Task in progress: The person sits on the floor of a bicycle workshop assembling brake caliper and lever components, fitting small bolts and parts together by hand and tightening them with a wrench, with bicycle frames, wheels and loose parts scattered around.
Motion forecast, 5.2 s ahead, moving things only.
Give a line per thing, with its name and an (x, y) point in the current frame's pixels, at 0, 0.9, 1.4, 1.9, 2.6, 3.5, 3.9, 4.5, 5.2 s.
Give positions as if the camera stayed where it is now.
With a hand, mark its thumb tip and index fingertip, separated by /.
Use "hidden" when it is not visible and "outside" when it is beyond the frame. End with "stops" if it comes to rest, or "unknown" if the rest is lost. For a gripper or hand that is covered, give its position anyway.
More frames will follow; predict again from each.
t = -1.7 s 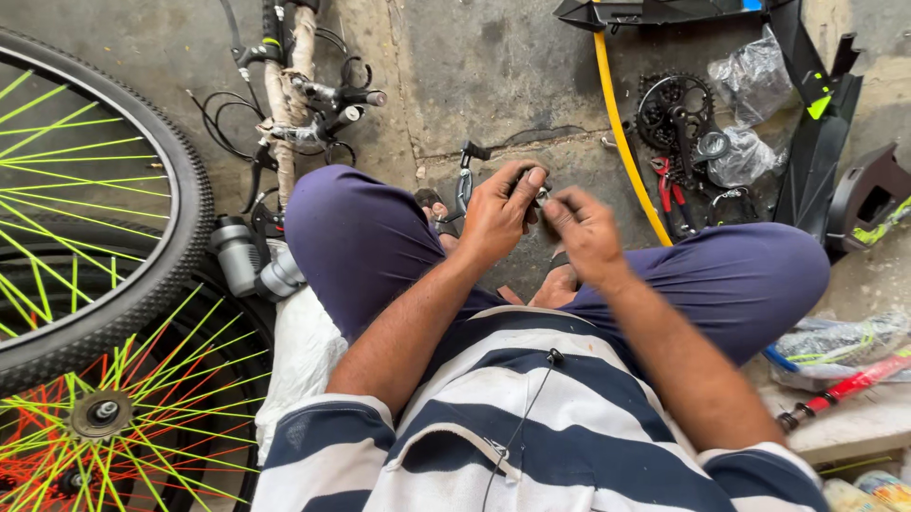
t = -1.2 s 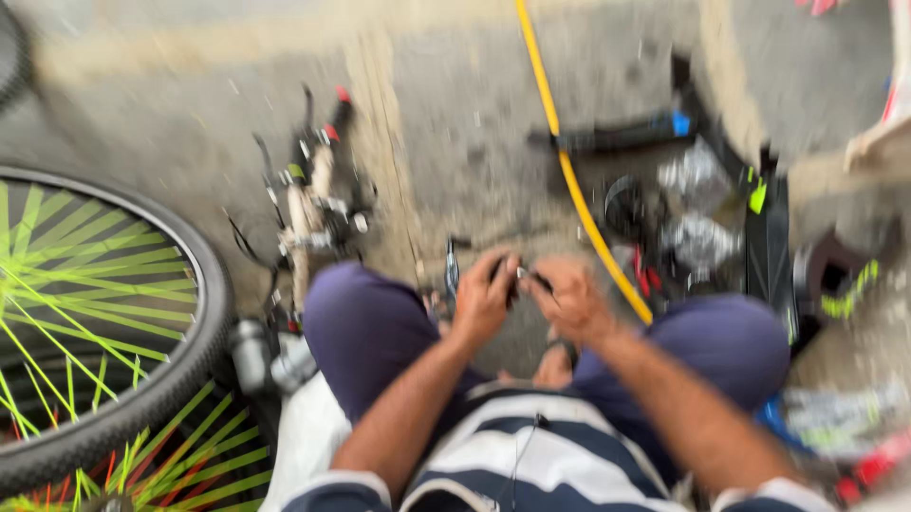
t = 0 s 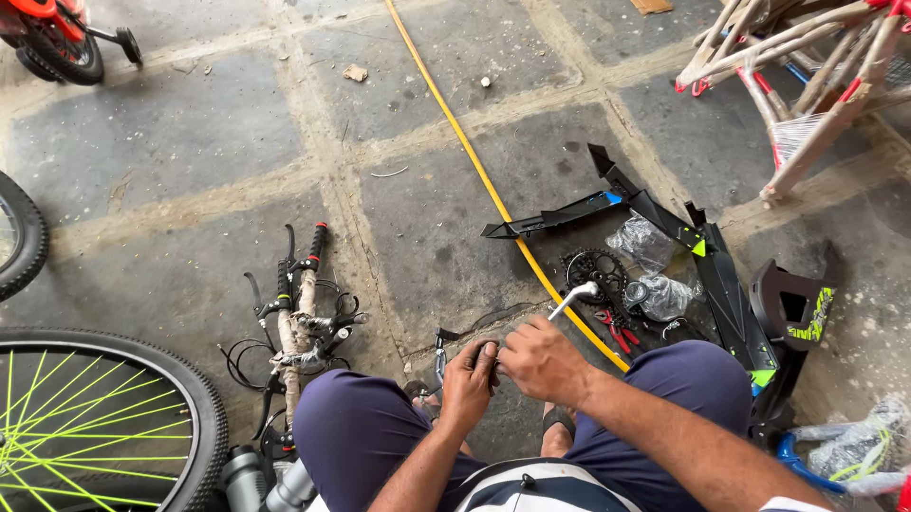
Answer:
silver L-shaped socket wrench: (564, 304) (565, 346) (594, 439) (585, 379) (576, 322) (552, 346) (578, 332) (583, 341) (617, 388)
black brake caliper: (487, 361) (488, 365) (479, 363) (475, 358) (480, 357) (466, 353) (514, 331) (512, 320) (492, 344)
left hand: (494, 345)/(499, 346) (492, 347)/(500, 348) (470, 332)/(485, 332) (459, 333)/(478, 332) (477, 337)/(491, 334) (473, 336)/(474, 344) (569, 433)/(545, 419) (480, 371)/(514, 326) (492, 407)/(496, 327)
right hand: (503, 367)/(512, 360) (498, 367)/(509, 370) (573, 470)/(590, 456) outside (488, 366)/(504, 354) (534, 347)/(532, 335) (566, 337)/(536, 315) (556, 328)/(541, 303) (523, 396)/(530, 334)

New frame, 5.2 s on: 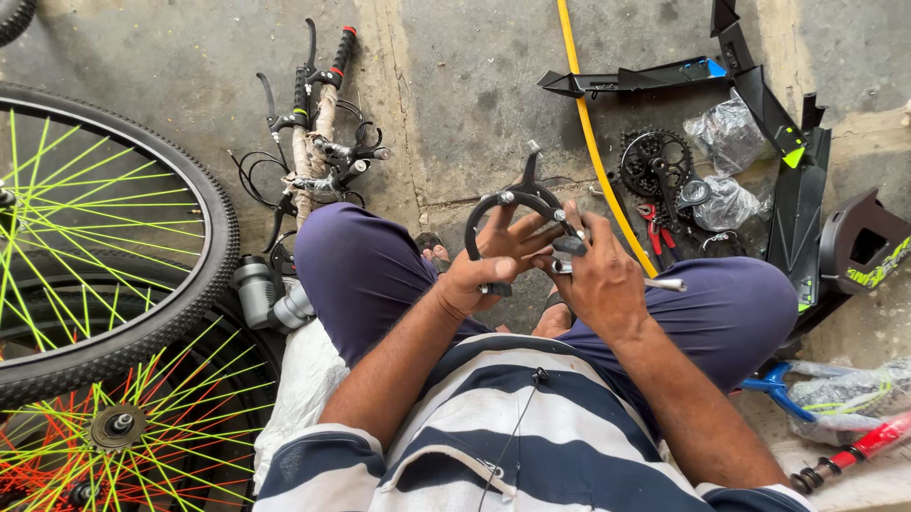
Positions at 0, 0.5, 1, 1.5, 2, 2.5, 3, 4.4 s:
silver L-shaped socket wrench: (648, 282) (623, 272) (637, 393) (684, 453) (665, 435) (648, 420) (633, 405) (675, 189)
black brake caliper: (524, 203) (533, 219) (504, 224) (500, 216) (495, 210) (485, 210) (476, 210) (519, 222)
left hand: (507, 270)/(533, 185) (553, 287)/(557, 223) (513, 287)/(518, 229) (507, 283)/(519, 229) (499, 277)/(500, 185) (490, 274)/(498, 188) (484, 280)/(483, 185) (530, 275)/(530, 224)
right hand: (541, 266)/(570, 203) (592, 244)/(599, 221) outside/(667, 483) (671, 491)/(614, 465) outside/(823, 509) outside/(714, 476) (601, 430)/(561, 426) (554, 237)/(566, 219)

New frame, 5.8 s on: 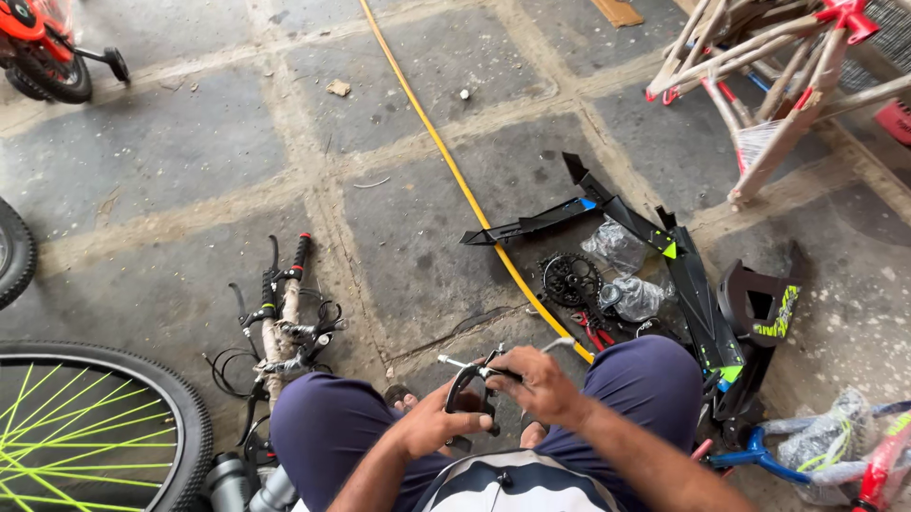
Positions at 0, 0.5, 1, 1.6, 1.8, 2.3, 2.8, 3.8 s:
silver L-shaped socket wrench: (549, 347) (574, 463) (611, 345) (606, 420) hidden hidden hidden hidden
black brake caliper: (473, 378) (279, 365) (225, 445) (250, 442) (255, 435) stops
left hand: (478, 425)/(474, 378) (248, 367)/(305, 349) (255, 416)/(210, 438) (262, 413)/(200, 438) (114, 511)/(151, 471) outside/(95, 435) (112, 429)/(197, 343) (153, 417)/(234, 352)
right hand: (490, 386)/(489, 369) (553, 491)/(529, 483) (624, 329)/(605, 335) (576, 396)/(574, 392) (558, 389)/(556, 385) (705, 373)/(701, 366) (586, 414)/(589, 407) (614, 349)/(630, 337)

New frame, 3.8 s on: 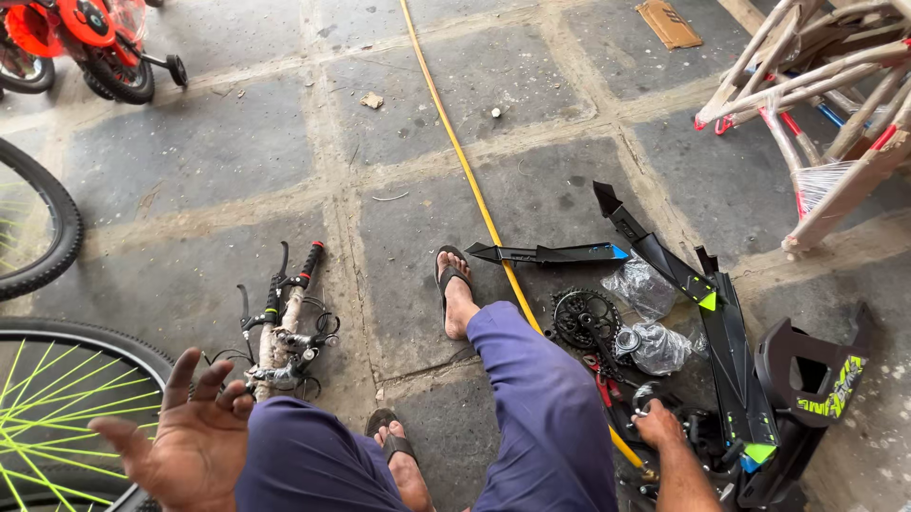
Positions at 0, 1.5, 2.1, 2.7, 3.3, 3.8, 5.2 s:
silver L-shaped socket wrench: hidden hidden (462, 426) (548, 321) (484, 397) (516, 404) (525, 420)
black brake caliper: (643, 400) (446, 432) (417, 429) (418, 427) (429, 421) (423, 427) (430, 447)
left hand: (91, 429)/(197, 368) (371, 468)/(457, 404) (391, 466)/(431, 402) (426, 465)/(430, 395) (435, 467)/(442, 394) (426, 467)/(443, 397) (434, 492)/(452, 413)
right hand: (617, 407)/(640, 394) (474, 436)/(469, 423) (434, 426)/(445, 409) (542, 332)/(537, 317) (465, 392)/(467, 376) (485, 397)/(462, 379) (468, 414)/(506, 415)

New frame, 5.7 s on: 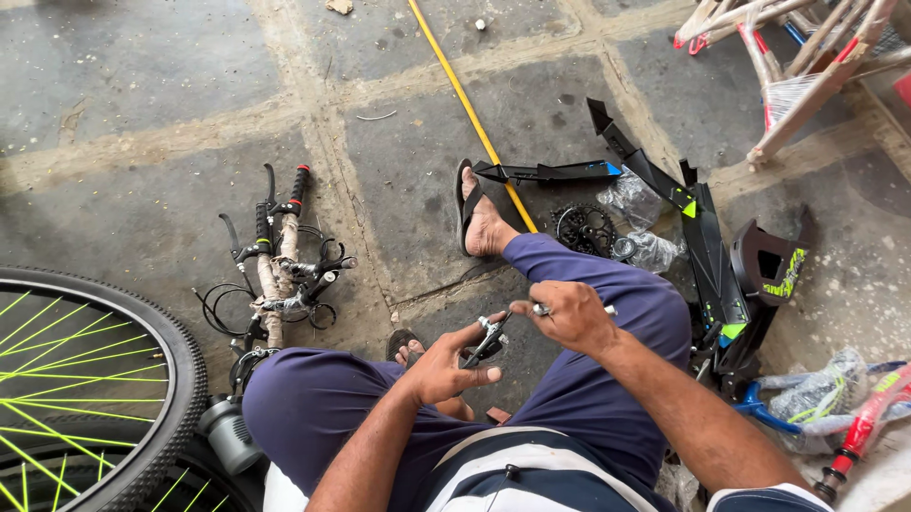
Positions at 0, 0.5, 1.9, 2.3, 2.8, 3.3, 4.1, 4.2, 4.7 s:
silver L-shaped socket wrench: (567, 310) (563, 310) (504, 324) (565, 248) (507, 317) (527, 289) (534, 296) (565, 269) (555, 255)
black brake caliper: (487, 341) (489, 339) (479, 328) (483, 334) (471, 322) (474, 326) (478, 324) (478, 326) (481, 335)
left hand: (496, 379)/(501, 312) (502, 375)/(505, 313) (464, 346)/(492, 304) (475, 348)/(496, 306) (476, 350)/(478, 291) (479, 350)/(488, 299) (479, 344)/(488, 298) (482, 347)/(493, 301) (491, 351)/(502, 309)
right hand: (514, 309)/(547, 308) (514, 304)/(533, 298) (500, 331)/(507, 332) (517, 335)/(520, 321) (506, 319)/(509, 328) (495, 327)/(503, 314) (504, 322)/(508, 312) (509, 327)/(511, 315) (509, 335)/(508, 319)

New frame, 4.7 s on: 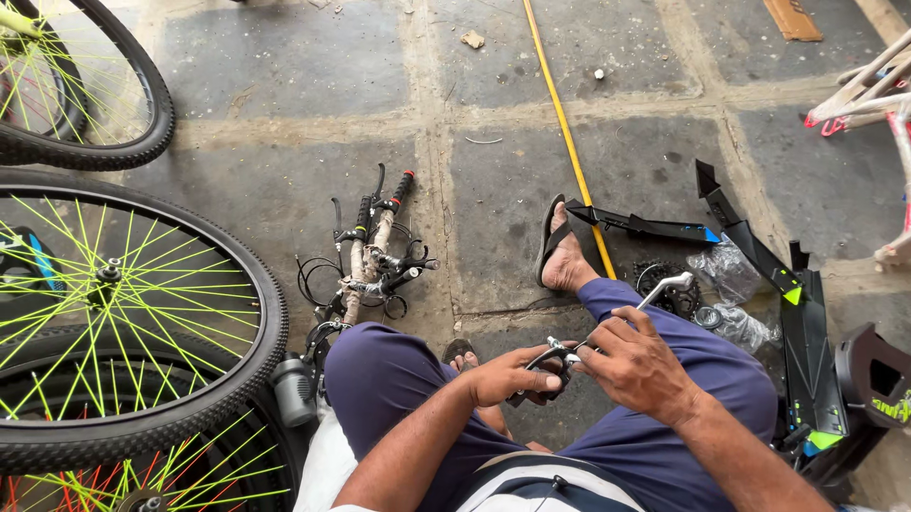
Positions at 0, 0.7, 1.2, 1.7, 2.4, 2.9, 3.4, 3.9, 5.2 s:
silver L-shaped socket wrench: (645, 302) (641, 369) (653, 345) (663, 365) (556, 354) (631, 371) (608, 376) stops
black brake caliper: (549, 364) (537, 330) (573, 343) (534, 334) (535, 345) (556, 363) (554, 367) (554, 377) (550, 361)
left hand: (558, 381)/(574, 345) (522, 341)/(559, 306) (495, 341)/(495, 288) (557, 356)/(558, 331) (543, 360)/(537, 329) (561, 392)/(567, 336) (562, 394)/(559, 322) (561, 422)/(561, 327) (564, 385)/(561, 337)
right hand: (581, 368)/(583, 353) (606, 341)/(606, 337) (600, 356)/(594, 339) (597, 352)/(612, 333) (558, 359)/(555, 378) (580, 381)/(573, 339) (567, 383)/(559, 347) (561, 394)/(562, 361) (561, 378)/(564, 348)

